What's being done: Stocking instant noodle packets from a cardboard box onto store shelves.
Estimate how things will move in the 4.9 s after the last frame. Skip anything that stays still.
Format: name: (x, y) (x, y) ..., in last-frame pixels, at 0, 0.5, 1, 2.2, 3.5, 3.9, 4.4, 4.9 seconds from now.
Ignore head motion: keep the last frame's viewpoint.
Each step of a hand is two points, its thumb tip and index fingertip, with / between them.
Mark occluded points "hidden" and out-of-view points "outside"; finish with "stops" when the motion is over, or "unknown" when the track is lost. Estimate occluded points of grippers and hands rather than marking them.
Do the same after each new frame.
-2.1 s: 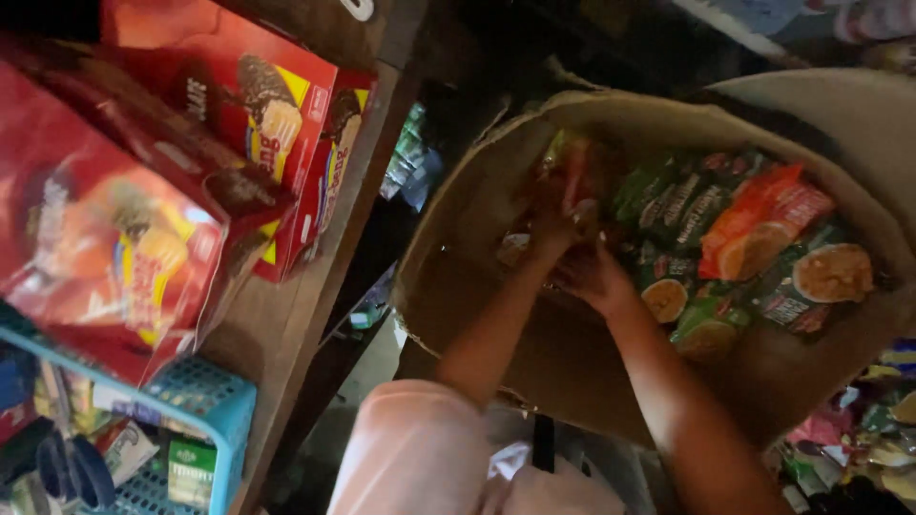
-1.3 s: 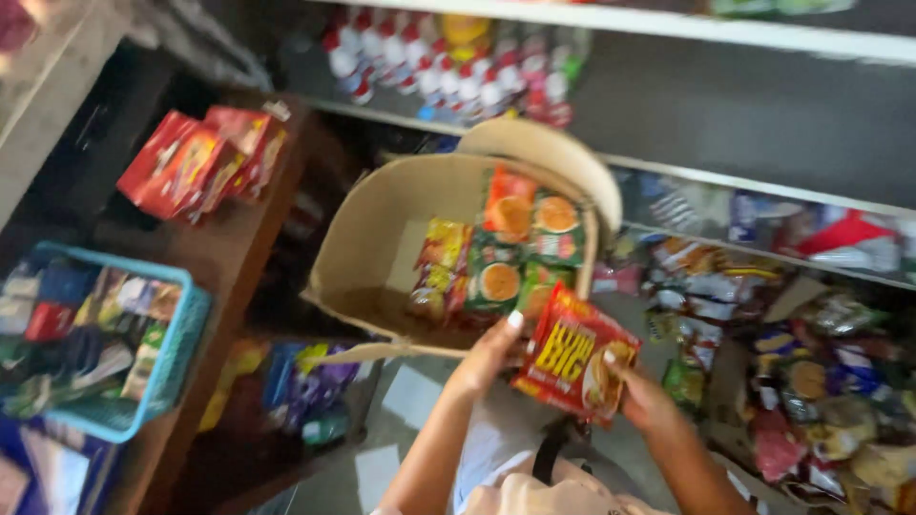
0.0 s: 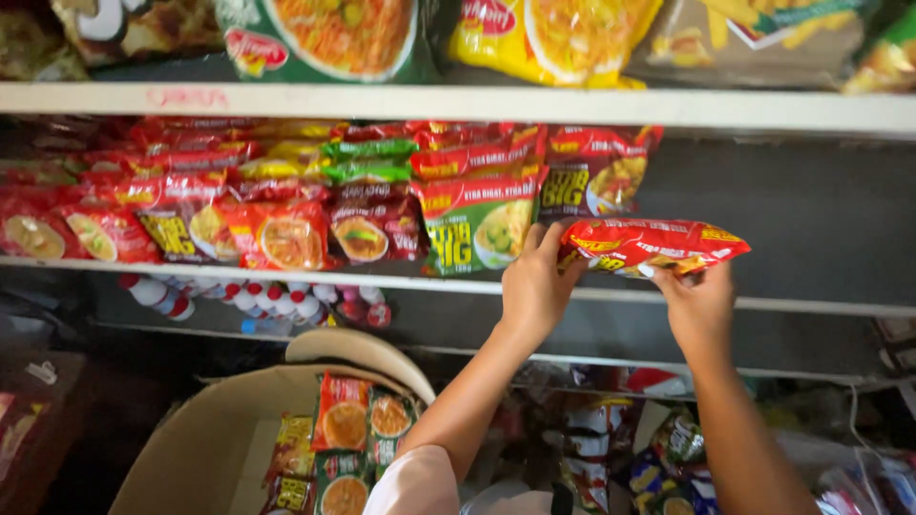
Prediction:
red Xtra Big noodle packet: (647, 248) (599, 205) (574, 163) stops
red Xtra Big noodle packet: (291, 496) (291, 496) (291, 496) (291, 496) (280, 443) (365, 497) outside (584, 355)
left hand: (586, 265)/(567, 230) (593, 245)/(585, 200) (578, 333)/(571, 298) outside/(224, 514) (270, 465)/(263, 450) outside outside (505, 366)/(481, 354)
right hand: (653, 269)/(679, 248) (623, 198)/(644, 174) (647, 304)/(660, 279) (356, 489)/(349, 480) (297, 505)/(294, 501) (409, 510)/(404, 477) outside/(573, 498) (611, 362)/(623, 337)

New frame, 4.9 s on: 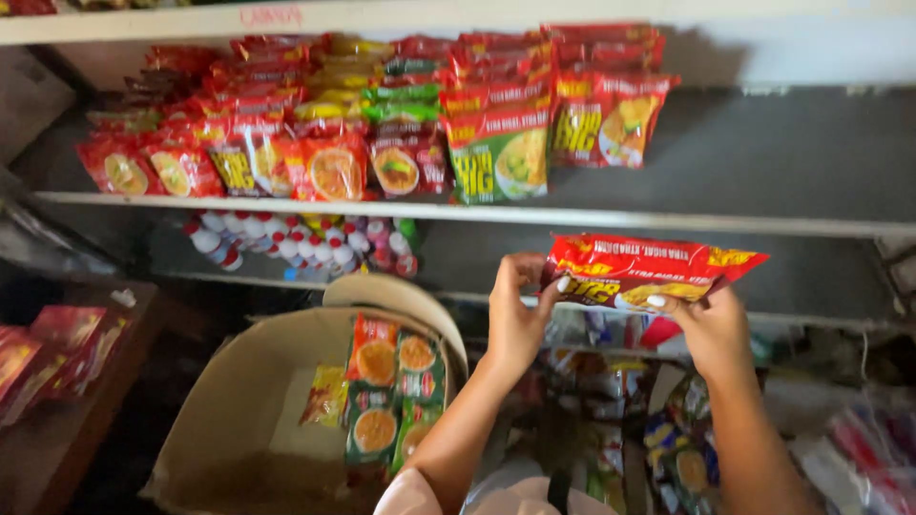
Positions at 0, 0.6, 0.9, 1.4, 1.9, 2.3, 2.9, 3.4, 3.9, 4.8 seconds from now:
red Xtra Big noodle packet: (644, 275) (626, 150) (627, 140) (598, 134) stops
yellow and red Xtra Big noodle packet: (326, 396) (326, 396) (326, 396) (326, 396) (326, 396) (326, 396) (326, 396) (336, 362) (287, 377) (539, 314)
left hand: (566, 284)/(543, 271) (601, 216)/(609, 175) (580, 194)/(580, 171) (583, 246)/(575, 207) (524, 490)/(527, 454) (377, 465)/(368, 438) (319, 396)/(316, 387) (348, 377)/(339, 371) (294, 398)/(294, 388) (498, 345)/(470, 305)
right hand: (664, 296)/(676, 272) (640, 176)/(651, 156) (651, 178)/(684, 151) (665, 303)/(677, 280) (567, 439)/(558, 432) (444, 435)/(435, 430) (369, 435)/(363, 427) (370, 487)/(365, 477) (337, 433)/(332, 426) (558, 330)/(577, 301)

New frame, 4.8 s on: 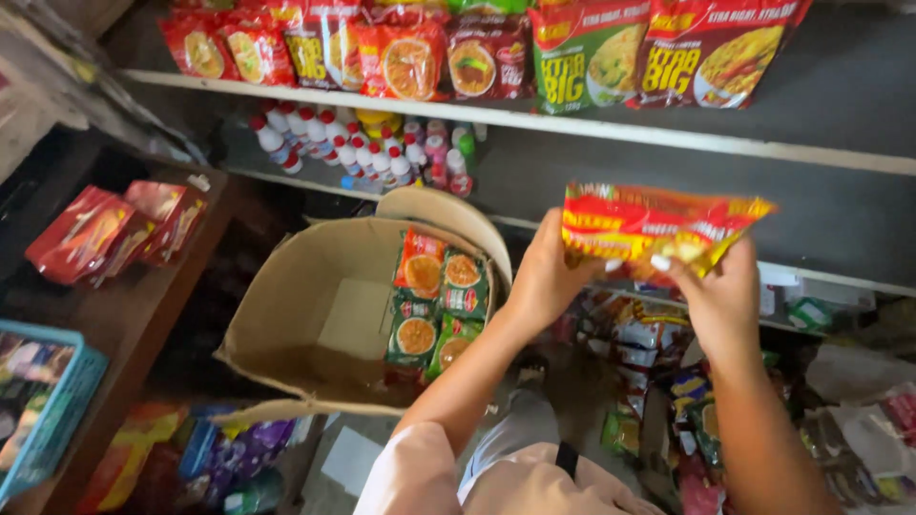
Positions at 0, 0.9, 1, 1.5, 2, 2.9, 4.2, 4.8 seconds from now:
yellow and red Xtra Big noodle packet: (655, 233) (612, 72) (613, 72) (603, 63) (578, 79) stops
dark green pancit canton packet: (415, 329) (415, 329) (415, 329) (415, 329) (415, 329) (415, 329) (585, 187) (722, 98)
left hand: (606, 261)/(582, 215) (582, 92)/(541, 43) (600, 93)/(576, 38) (616, 97)/(616, 34) (628, 129)/(632, 70) (450, 332)/(432, 322) (540, 188)/(505, 155) (692, 139)/(697, 105)
right hand: (666, 256)/(695, 227) (608, 117)/(660, 65) (611, 113)/(667, 63) (678, 109)/(704, 44) (698, 124)/(734, 56) (502, 328)/(492, 301) (605, 208)/(607, 176) (748, 111)/(782, 79)

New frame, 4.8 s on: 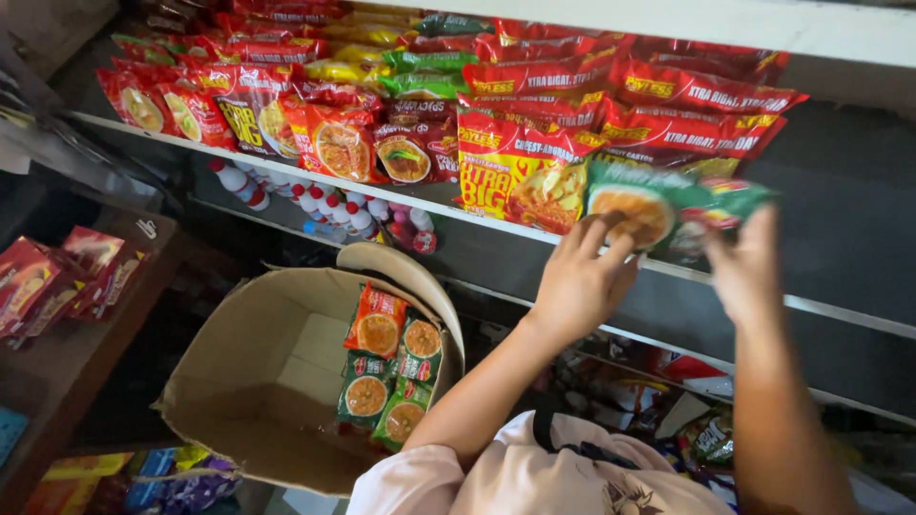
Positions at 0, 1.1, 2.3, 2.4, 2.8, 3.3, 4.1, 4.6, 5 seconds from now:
dark green pancit canton packet: (670, 212) hidden (656, 180) stops
dark green pancit canton packet: (366, 389) (366, 389) (496, 280) (543, 270) (662, 212) (651, 209) (595, 186) stops
left hand: (628, 262)/(634, 229) (376, 331)/(354, 320) (439, 288)/(430, 282) (478, 274)/(466, 270) (602, 234)/(593, 173) (623, 238)/(623, 187) (552, 249)/(551, 210) (349, 326)/(330, 310) (350, 355)/(332, 352)
right hand: (702, 222)/(740, 192) (440, 387)/(437, 376) (515, 304)/(525, 268) (562, 297)/(582, 256) (666, 252)/(727, 210) (682, 229)/(757, 196) (734, 245)/(765, 231) (497, 242)/(500, 232) (403, 311)/(393, 292)

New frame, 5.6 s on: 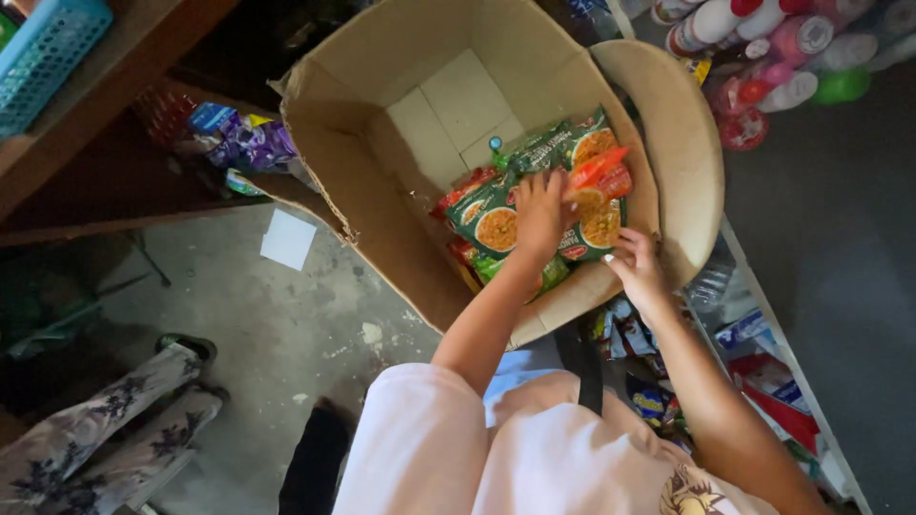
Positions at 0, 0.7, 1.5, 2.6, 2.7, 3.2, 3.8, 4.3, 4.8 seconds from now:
orange pancit canton packet: (595, 179) (525, 268) stops
bunch of dark green noodle packets: (578, 143) (578, 143) (590, 158) outside outside outside outside outside outside
left hand: (572, 206)/(562, 177) (559, 205)/(550, 170) (603, 238)/(599, 192) outside outside outside outside outside outside
right hand: (606, 257)/(620, 228) (596, 271)/(609, 240) (618, 285)/(628, 261) outside outside outside outside outside outside

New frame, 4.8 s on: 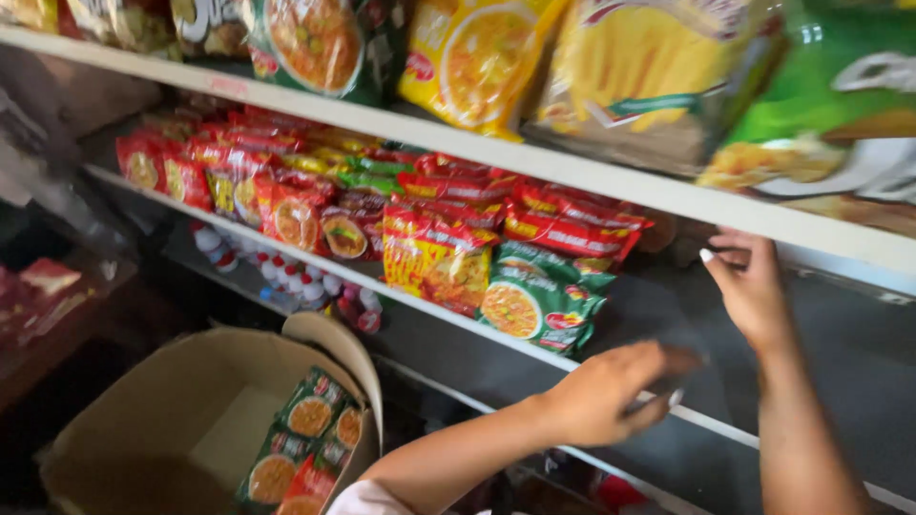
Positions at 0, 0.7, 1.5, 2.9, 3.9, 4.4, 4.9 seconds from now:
bunch of dark green noodle packets: (275, 469) (275, 469) (302, 437) (297, 331) (750, 332) (716, 278) (692, 246)
left hand: (669, 402)/(694, 358) (235, 464)/(221, 449) (300, 448)/(266, 434) (272, 370)/(296, 346) (668, 332)/(672, 269) (684, 307)/(663, 244) (691, 308)/(665, 252)
right hand: (705, 257)/(731, 232) (350, 408)/(345, 401) (368, 425)/(370, 410) (297, 401)/(327, 337) (742, 366)/(792, 330) (708, 321)/(723, 285) (676, 265)/(684, 243)

